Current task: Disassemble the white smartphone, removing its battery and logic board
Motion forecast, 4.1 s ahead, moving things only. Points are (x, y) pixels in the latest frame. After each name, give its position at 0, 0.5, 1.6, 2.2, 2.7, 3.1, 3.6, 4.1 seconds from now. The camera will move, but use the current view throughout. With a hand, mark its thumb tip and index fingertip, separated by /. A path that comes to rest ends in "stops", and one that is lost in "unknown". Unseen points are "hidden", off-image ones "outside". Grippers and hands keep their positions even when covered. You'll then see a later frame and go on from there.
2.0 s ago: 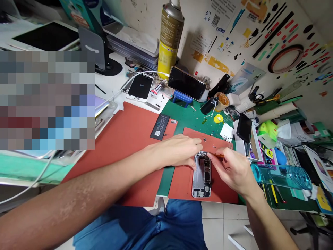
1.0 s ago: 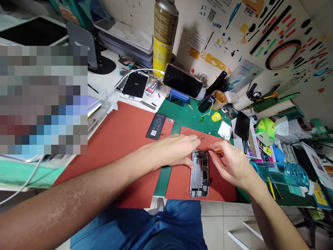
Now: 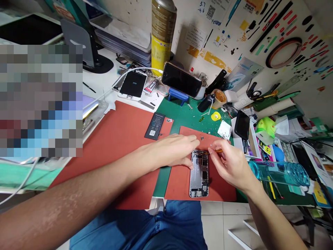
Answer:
gold precision screwdriver: (217, 151) (217, 151) (224, 152) (256, 190) (253, 210) (259, 212) stops
left hand: (192, 167)/(189, 154) (193, 167)/(189, 154) (198, 155)/(198, 153) (199, 147)/(197, 151) (222, 143)/(215, 144) (223, 152)/(218, 153) (225, 149)/(218, 148) (220, 146)/(214, 145)
right hand: (212, 152)/(211, 152) (212, 151)/(211, 152) (224, 146)/(230, 149) (259, 186)/(263, 189) (250, 208)/(251, 207) (255, 206)/(248, 206) stops

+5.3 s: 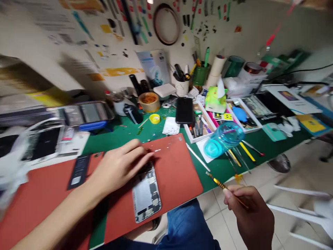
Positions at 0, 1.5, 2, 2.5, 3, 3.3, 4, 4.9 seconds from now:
gold precision screwdriver: (227, 190) hidden hidden (259, 152) stops
silver screwdriver with red cap: (252, 148) hidden hidden (227, 190) (181, 169) (149, 166) (140, 163) (126, 168)
right hand: (229, 193)/(236, 199) (244, 144)/(248, 147) (253, 146)/(252, 146) (220, 196)/(227, 184) (171, 176)/(179, 153) (141, 170)/(144, 161) (131, 169)/(131, 161) (118, 175)/(120, 178)

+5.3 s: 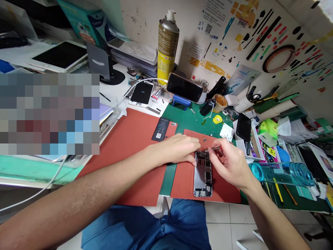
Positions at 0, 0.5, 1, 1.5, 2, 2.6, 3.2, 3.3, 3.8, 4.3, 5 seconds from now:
silver screwdriver with red cap: (212, 149) (212, 149) (212, 150) (214, 150) (217, 150) (221, 149) (244, 156) (245, 162) (239, 165) stops
left hand: (195, 164)/(193, 154) (196, 164)/(193, 154) (195, 164)/(192, 154) (196, 162)/(192, 154) (197, 154)/(194, 153) (199, 150)/(197, 150) (199, 147)/(197, 150) (199, 145)/(198, 147) (201, 139)/(199, 142) (197, 140)/(199, 142) (194, 142)/(199, 144)
right hand: (211, 150)/(212, 150) (212, 151)/(211, 150) (211, 151)/(211, 148) (211, 150)/(213, 146) (216, 149)/(220, 147) (220, 147)/(224, 145) (240, 153)/(248, 153) (244, 158)/(252, 161) (239, 164)/(245, 165) stops

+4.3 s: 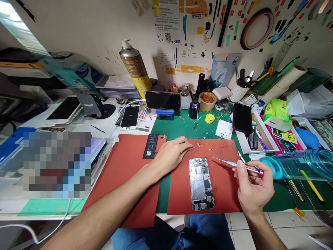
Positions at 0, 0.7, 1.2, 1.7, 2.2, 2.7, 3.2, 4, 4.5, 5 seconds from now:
silver screwdriver with red cap: (239, 166) (239, 165) (212, 165) (203, 159) (202, 160) (193, 160) (193, 158) (196, 157) (210, 152) (213, 153)
left hand: (189, 148)/(193, 148) (187, 150)/(194, 151) (192, 175)/(191, 161) (193, 175)/(184, 165) (192, 176)/(184, 165) (193, 176)/(185, 164) (192, 176)/(187, 164) (192, 175)/(186, 164) (191, 168)/(187, 163) (190, 158)/(191, 160)
right hand: (237, 163)/(247, 164) (238, 163)/(247, 163) (208, 164)/(211, 163) (201, 159)/(204, 158) (200, 159)/(203, 158) (194, 159)/(197, 164) (193, 159)/(193, 159) (194, 159)/(193, 153) (206, 149)/(215, 148) (209, 148)/(218, 147)

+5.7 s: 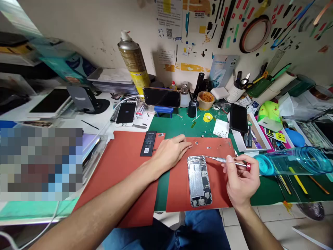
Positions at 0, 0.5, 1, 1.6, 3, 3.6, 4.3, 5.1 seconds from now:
silver screwdriver with red cap: (229, 162) (228, 163) (228, 163) (229, 161) (244, 166) (246, 176) (214, 156) (211, 153)
left hand: (189, 145)/(191, 146) (184, 148)/(189, 148) (184, 147)/(190, 145) (185, 146)/(190, 144) (189, 153)/(180, 160) (189, 158)/(185, 160) (190, 169)/(190, 159) (190, 169)/(189, 160)
right hand: (227, 158)/(235, 159) (225, 159)/(233, 160) (226, 158)/(233, 160) (228, 156)/(235, 158) (246, 177)/(244, 171) (242, 178)/(244, 175) (208, 158)/(213, 146) (206, 155)/(209, 144)

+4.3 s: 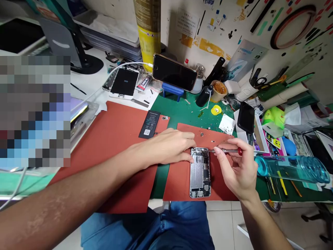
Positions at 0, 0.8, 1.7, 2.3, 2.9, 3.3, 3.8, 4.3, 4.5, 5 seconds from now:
silver screwdriver with red cap: (226, 151) (223, 148) (218, 143) (217, 143) (219, 145) (227, 146) (242, 145) (259, 176) stops
left hand: (192, 160)/(192, 150) (192, 160)/(191, 150) (193, 159)/(193, 150) (193, 160)/(192, 150) (193, 160)/(192, 151) (193, 159)/(192, 149) (198, 143)/(196, 147) (199, 138)/(195, 139) (204, 138)/(202, 139) (221, 136)/(217, 137)
right hand: (218, 152)/(227, 141) (216, 148)/(223, 138) (212, 146)/(216, 145) (214, 146)/(216, 144) (214, 147)/(217, 142) (222, 146)/(231, 141) (241, 141)/(256, 143) (258, 174)/(275, 182) (257, 173)/(273, 179) (253, 174)/(270, 178)

